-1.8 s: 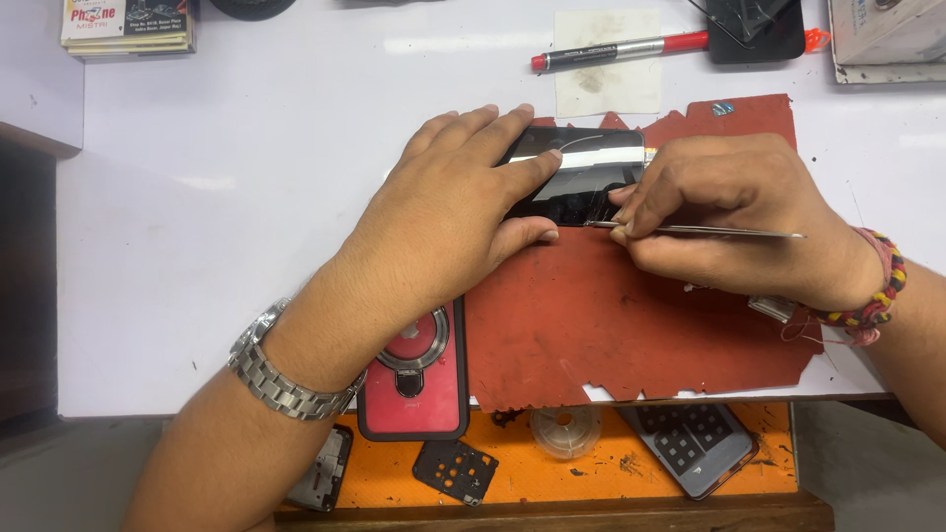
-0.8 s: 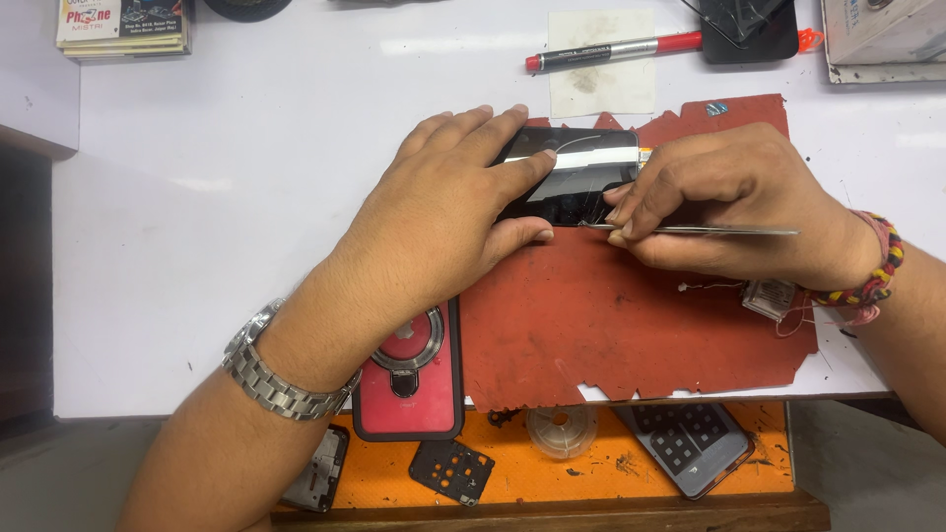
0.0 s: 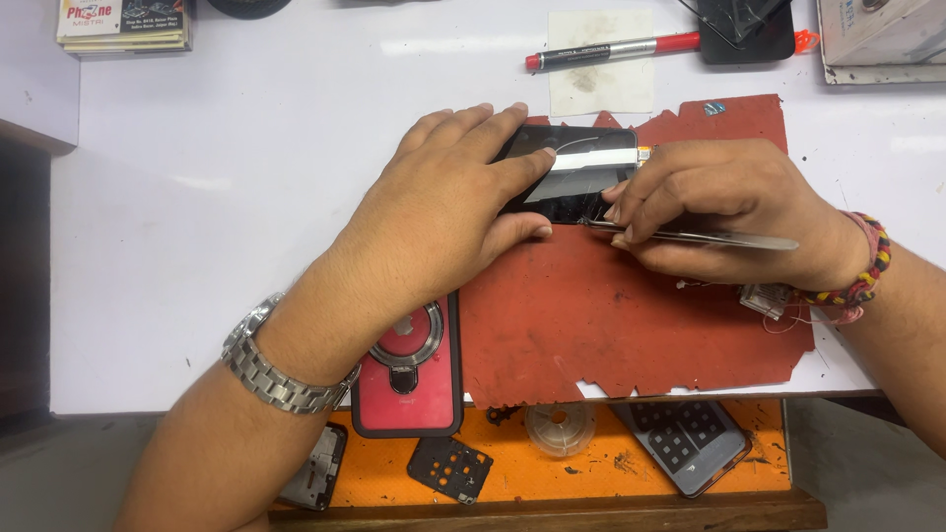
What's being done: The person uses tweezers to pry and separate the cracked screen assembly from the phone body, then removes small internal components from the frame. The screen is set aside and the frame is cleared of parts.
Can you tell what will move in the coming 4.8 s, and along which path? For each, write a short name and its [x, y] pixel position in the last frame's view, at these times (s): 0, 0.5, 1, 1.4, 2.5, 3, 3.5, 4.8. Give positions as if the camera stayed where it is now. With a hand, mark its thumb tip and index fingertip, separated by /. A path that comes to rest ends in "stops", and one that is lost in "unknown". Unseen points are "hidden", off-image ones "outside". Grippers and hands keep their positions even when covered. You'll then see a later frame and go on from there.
cracked phone screen with green backing: [542, 174] [543, 172] [540, 171] [537, 171] [542, 171] [539, 155] [548, 148] [555, 154]
curved metal tweezers: [692, 236] [692, 232] [705, 214] [711, 215] [689, 228] [664, 260] [669, 250] [771, 210]
left hand: [548, 232]/[546, 155] [548, 221]/[541, 148] [556, 233]/[563, 173] [568, 230]/[575, 197] [548, 226]/[549, 154] [552, 226]/[545, 147] [548, 207]/[553, 154] [547, 156]/[565, 145]
right hand: [641, 255]/[644, 240] [640, 252]/[645, 235] [651, 238]/[656, 233] [644, 232]/[653, 222] [640, 248]/[642, 233] [623, 248]/[624, 244] [636, 233]/[630, 228] [692, 221]/[712, 208]

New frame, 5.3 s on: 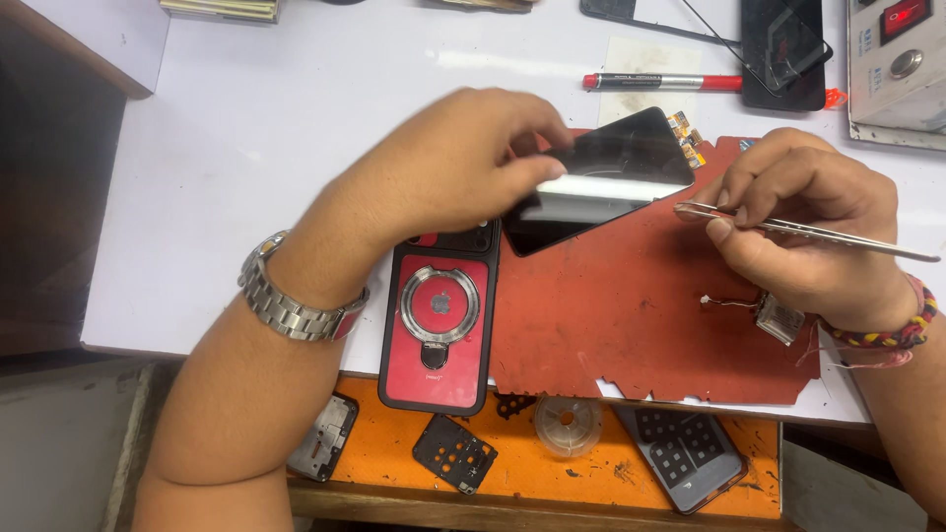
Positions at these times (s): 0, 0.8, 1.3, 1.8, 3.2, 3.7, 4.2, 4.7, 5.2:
cracked phone screen with green backing: [599, 182] [601, 175] [602, 178] [596, 176] [604, 237] [600, 242] [600, 244] [618, 217] [625, 203]
curved metal tweezers: [807, 232] [756, 269] [764, 233] [770, 212] [810, 200] [778, 233] [724, 228] [770, 218] [860, 199]
left hand: [557, 173]/[562, 144] [609, 252]/[623, 248] [592, 259]/[600, 146] [581, 246]/[588, 176] [594, 289]/[621, 212] [579, 234]/[589, 177] [580, 234]/[595, 188] [592, 251]/[610, 216] [593, 224]/[609, 202]
right hand: [719, 224]/[750, 226] [709, 288]/[721, 280] [702, 240]/[726, 225] [708, 216]/[727, 204] [736, 196]/[733, 171] [695, 259]/[706, 203] [667, 298]/[681, 243] [701, 234]/[709, 206] [866, 208]/[834, 195]

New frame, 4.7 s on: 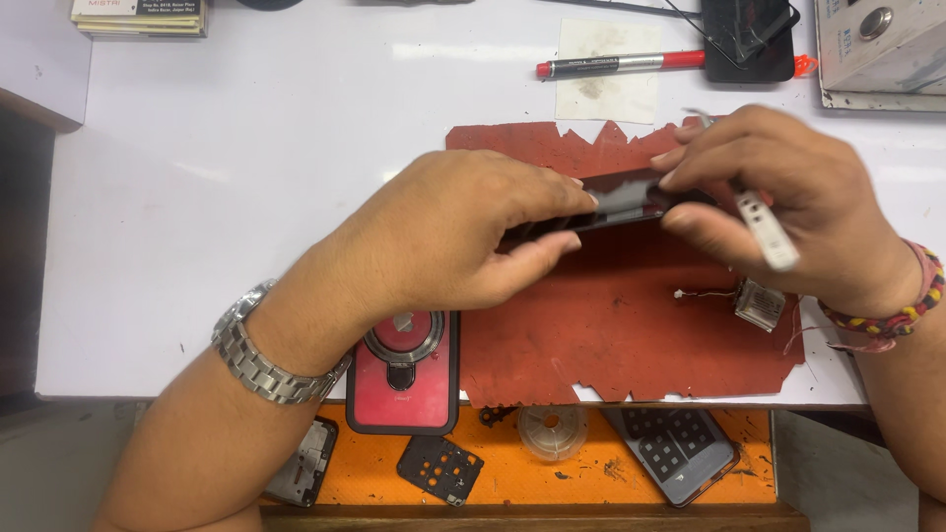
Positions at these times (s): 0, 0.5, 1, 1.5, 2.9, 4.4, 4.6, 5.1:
cracked phone screen with green backing: [588, 210] [592, 197] [592, 195] [591, 220] [567, 170] stops
curved metal tweezers: [746, 197] [834, 174] [800, 244] [804, 248] [717, 238] [725, 211] stops
left hand: [565, 247]/[581, 208] [564, 219]/[579, 194] [559, 217]/[577, 192] [549, 253]/[569, 216] [552, 235]/[542, 137] stops
right hand: [678, 218]/[684, 189] [840, 185]/[809, 170] [729, 240]/[777, 230] [735, 253]/[770, 249] [674, 252]/[697, 242] [673, 229]/[709, 226] [674, 230]/[707, 229] [679, 234]/[709, 230]

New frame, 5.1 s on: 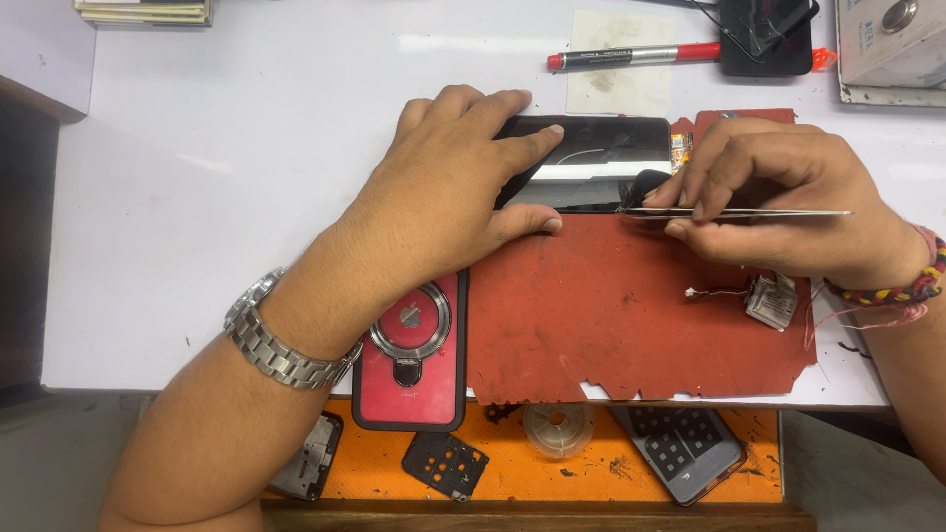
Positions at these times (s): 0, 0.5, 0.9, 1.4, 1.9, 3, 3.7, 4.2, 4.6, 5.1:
cracked phone screen with green backing: [573, 164] [573, 164] [574, 164] [575, 164] [579, 162] [596, 148] [595, 147] [597, 143] [598, 139] [601, 154]
curved metal tweezers: [738, 213] [734, 217] [738, 212] [742, 223] [780, 209] [804, 210] [781, 219] [781, 216] [774, 201] [829, 207]
left hand: [559, 231]/[550, 132] [558, 233]/[550, 133] [557, 230]/[551, 131] [557, 232]/[551, 131] [548, 211]/[546, 119] [564, 180]/[531, 165] [562, 174]/[549, 150] [567, 168]/[555, 147] [578, 175]/[553, 153] [570, 207]/[561, 152]
right hand: [688, 231]/[719, 227] [683, 231]/[718, 230] [681, 229]/[720, 227] [684, 237]/[724, 236] [722, 196]/[697, 188] [724, 197]/[762, 187] [706, 211]/[742, 203] [703, 203]/[731, 196] [697, 187]/[733, 178] [728, 162]/[740, 152]

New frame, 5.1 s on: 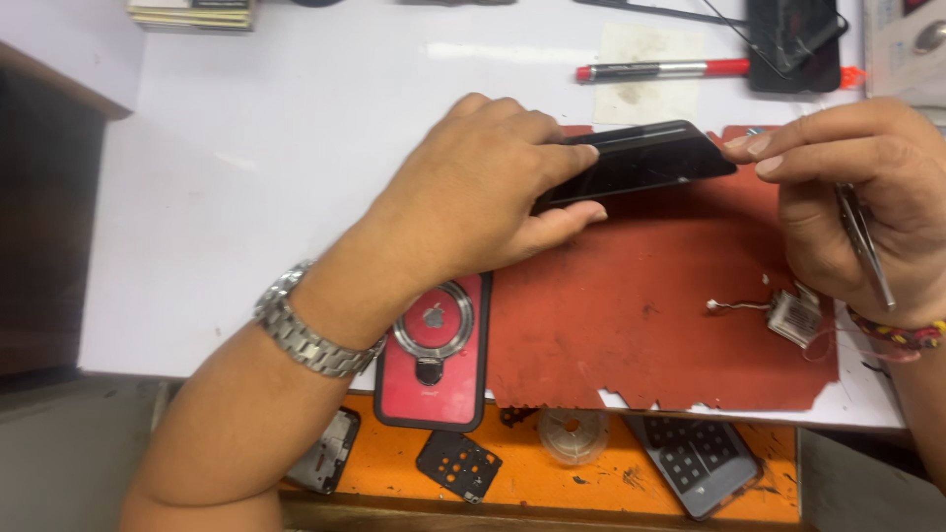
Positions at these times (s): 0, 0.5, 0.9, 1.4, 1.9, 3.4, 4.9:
cracked phone screen with green backing: [624, 164] [640, 150] [642, 148] [612, 173] [612, 175] [630, 195] [646, 121]
curved metal tweezers: [854, 225] [760, 233] [760, 228] [761, 217] [820, 220] [813, 149] [887, 127]
left hand: [590, 216]/[583, 161] [607, 200]/[605, 152] [618, 207]/[599, 153] [582, 234]/[585, 151] [575, 239]/[577, 157] [584, 225]/[613, 163] [534, 141]/[576, 103]
right hand: [752, 176]/[764, 166] [675, 188]/[686, 143] [684, 250]/[663, 168] [687, 220]/[703, 203] [751, 179]/[723, 180] [727, 203]/[750, 168] [765, 147]/[830, 151]

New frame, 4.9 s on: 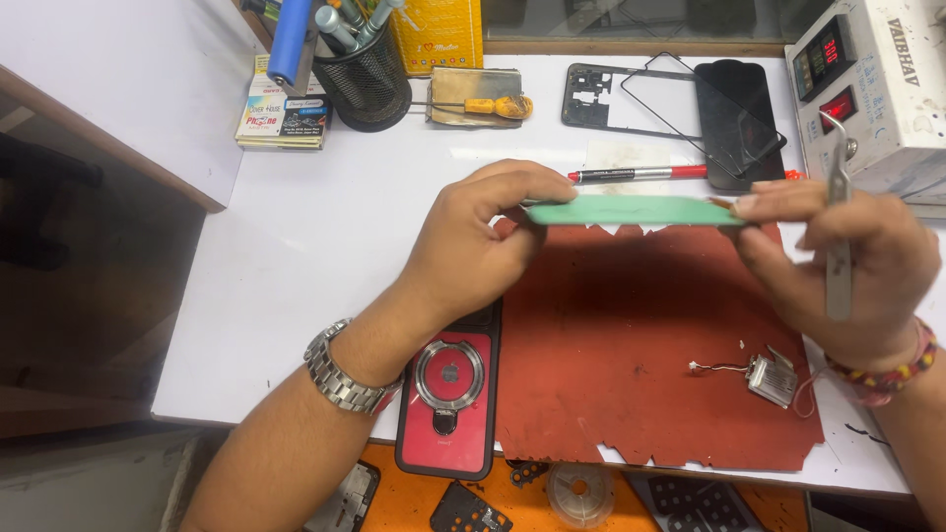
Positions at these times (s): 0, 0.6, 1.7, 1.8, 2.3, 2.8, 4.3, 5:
cracked phone screen with green backing: [633, 211] [586, 236] [621, 266] [622, 265] [626, 264] [628, 265] [629, 228] [612, 224]
curved metal tweezers: [838, 216] [708, 246] [752, 304] [736, 316] [708, 378] [679, 386] [682, 126] [691, 111]
black phone midframe: [639, 100] [639, 100] [639, 100] [639, 100] [639, 100] [639, 100] [631, 83] [627, 56]
left hand: [539, 227]/[572, 198] [563, 284]/[556, 207] [540, 267]/[572, 221] [538, 265]/[573, 219] [563, 332]/[589, 252] [574, 357]/[583, 259] [573, 266]/[584, 215] [569, 242]/[558, 175]
right hand: [740, 232]/[794, 235] [670, 289]/[685, 269] [769, 282]/[709, 305] [740, 297]/[695, 318] [663, 386]/[669, 373] [641, 394]/[648, 381] [631, 121]/[625, 99] [656, 61]/[666, 53]

